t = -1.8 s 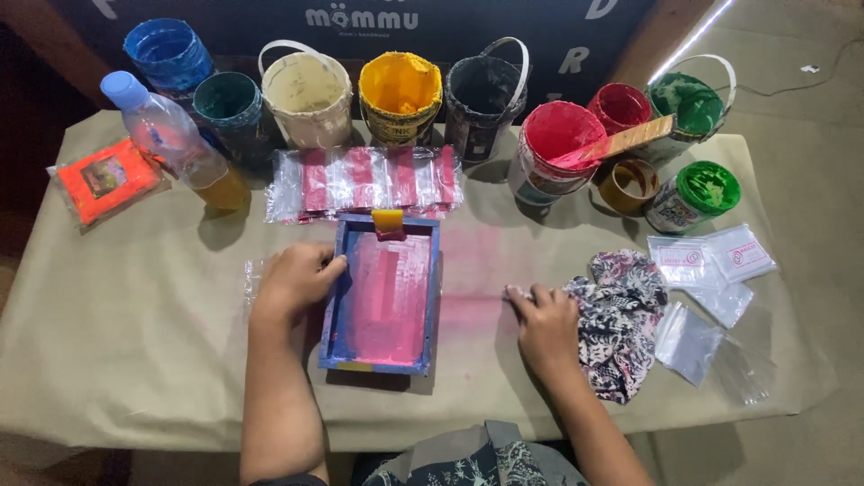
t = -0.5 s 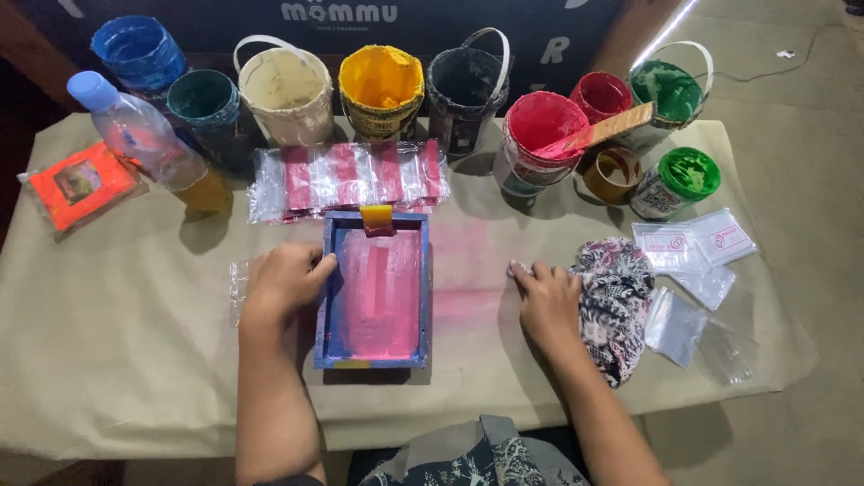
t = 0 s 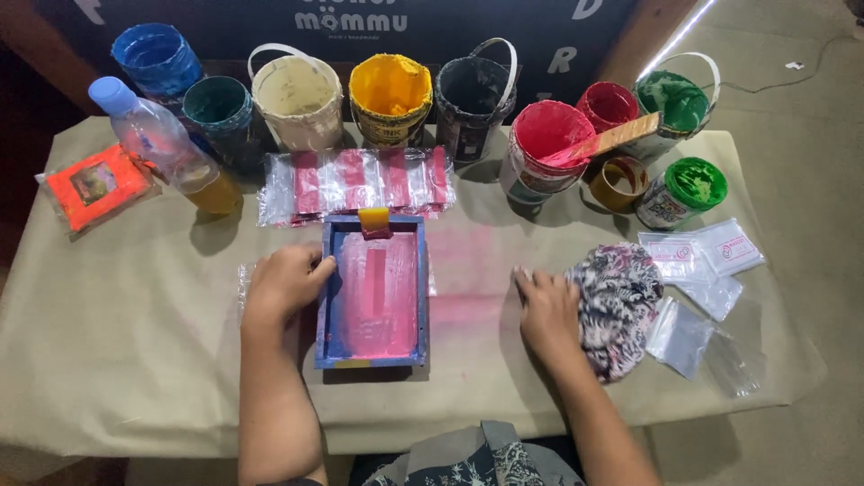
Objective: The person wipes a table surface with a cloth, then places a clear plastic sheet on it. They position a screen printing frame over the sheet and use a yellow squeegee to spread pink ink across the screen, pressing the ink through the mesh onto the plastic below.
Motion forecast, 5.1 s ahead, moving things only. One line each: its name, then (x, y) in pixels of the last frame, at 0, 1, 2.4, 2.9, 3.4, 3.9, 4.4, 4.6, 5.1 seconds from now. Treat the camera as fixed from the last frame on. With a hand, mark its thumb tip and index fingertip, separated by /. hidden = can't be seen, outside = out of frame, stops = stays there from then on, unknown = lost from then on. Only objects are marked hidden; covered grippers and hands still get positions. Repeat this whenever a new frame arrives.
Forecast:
black and white patterned cloth: (617, 308) (628, 306) (615, 275) stops
blue screen printing frame: (373, 292) (343, 284) (356, 287) (376, 288) (380, 288) (400, 283) (421, 282) (432, 281) (438, 286)
clear plastic sheet with pink stripes: (244, 283) (244, 283) (424, 270) (448, 277) (454, 278) (467, 274) (485, 272) (492, 270) (328, 282)
left hand: (337, 259)/(319, 281) (300, 262)/(291, 283) (318, 257)/(303, 282) (340, 255)/(329, 273) (348, 253)/(332, 275) (371, 250)/(346, 276) (386, 252)/(364, 273) (393, 255)/(373, 275) (402, 256)/(380, 273)
right hand: (530, 298)/(516, 276) (550, 294)/(533, 276) (455, 293)/(447, 290) (486, 301)/(481, 304) (482, 250)/(478, 246) (483, 248)/(483, 246) (497, 250)/(493, 249) (498, 248)/(495, 246) (494, 256)/(484, 250)

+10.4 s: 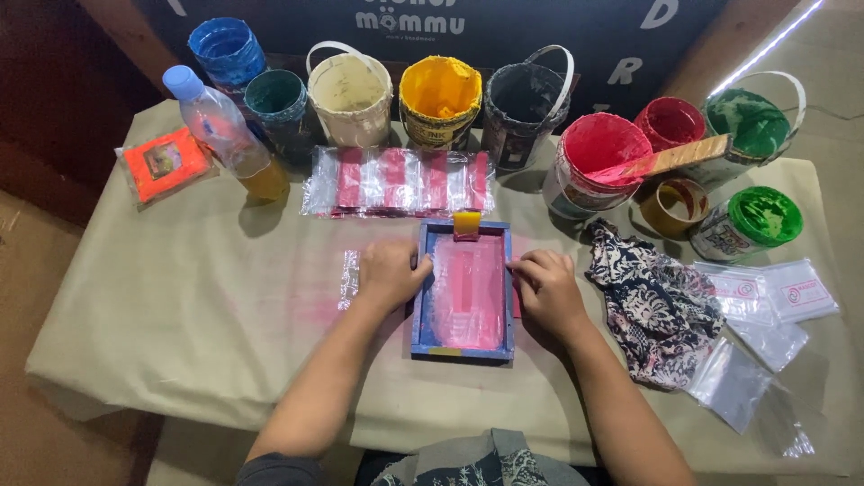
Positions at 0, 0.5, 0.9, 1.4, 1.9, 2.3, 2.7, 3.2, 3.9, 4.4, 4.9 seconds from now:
yellow squeegee: (466, 224) (466, 224) (466, 224) (464, 230) (465, 285) (466, 321) (472, 234) (460, 282) (486, 271) (478, 272) (483, 325)
left hand: (431, 259)/(409, 268) (427, 259)/(423, 233) (431, 253)/(424, 229) (431, 260)/(435, 224) stops
right hand: (520, 274)/(509, 268) (522, 273)/(509, 272) (524, 259)/(506, 251) (472, 230)/(465, 216) (471, 297)/(464, 287) (479, 323)/(468, 314) (482, 236)/(474, 231) (476, 284)/(459, 278) (502, 280)/(485, 268) (494, 273)/(479, 269) (502, 334)/(487, 327)

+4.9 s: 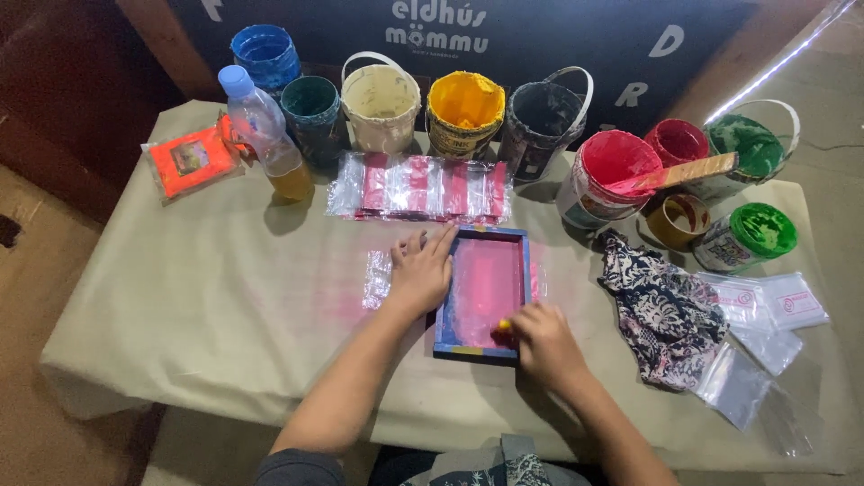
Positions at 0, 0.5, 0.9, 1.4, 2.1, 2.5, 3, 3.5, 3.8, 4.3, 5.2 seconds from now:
yellow squeegee: (504, 327) (504, 254) (501, 331) (489, 282) (483, 335) (509, 269) (497, 275) (496, 329) (503, 258) (489, 322) (478, 277)
left hand: (446, 259)/(455, 228) (448, 259)/(457, 228) (446, 259)/(456, 229) (448, 261)/(458, 230) (447, 259)/(456, 228) (452, 284)/(448, 224) (456, 311)/(451, 242) stops
right hand: (521, 336)/(507, 328) (518, 261)/(510, 252) (515, 348)/(504, 329) (492, 288)/(489, 288) (496, 344)/(486, 332) (514, 274)/(510, 269) (508, 280)/(496, 274) (513, 336)/(500, 324) (516, 266)/(505, 257) (505, 327)/(488, 314) (488, 285)/(478, 276)

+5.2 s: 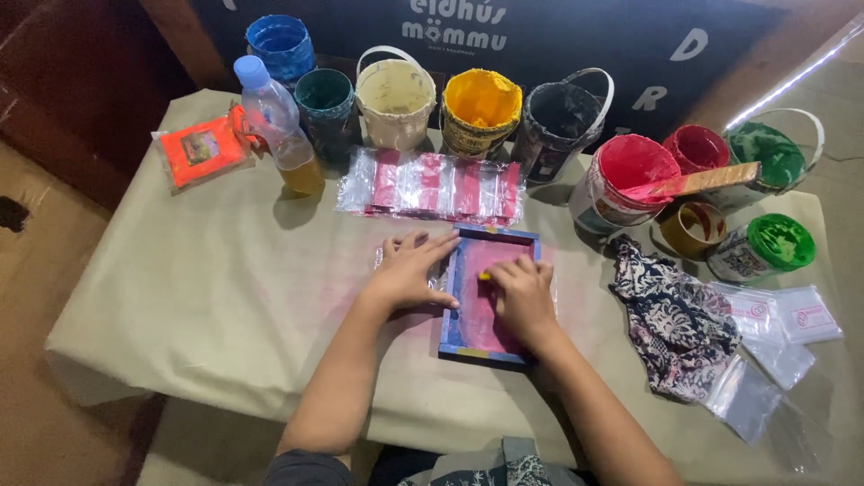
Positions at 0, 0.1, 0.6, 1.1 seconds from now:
yellow squeegee: (485, 277) (483, 300) (490, 326) (490, 258)
left hand: (463, 308)/(457, 241) (463, 309)/(458, 241) (462, 313)/(458, 249) (452, 303)/(451, 258)
right hand: (494, 285)/(485, 275) (495, 309)/(484, 295) (496, 331)/(490, 325) (496, 262)/(492, 256)

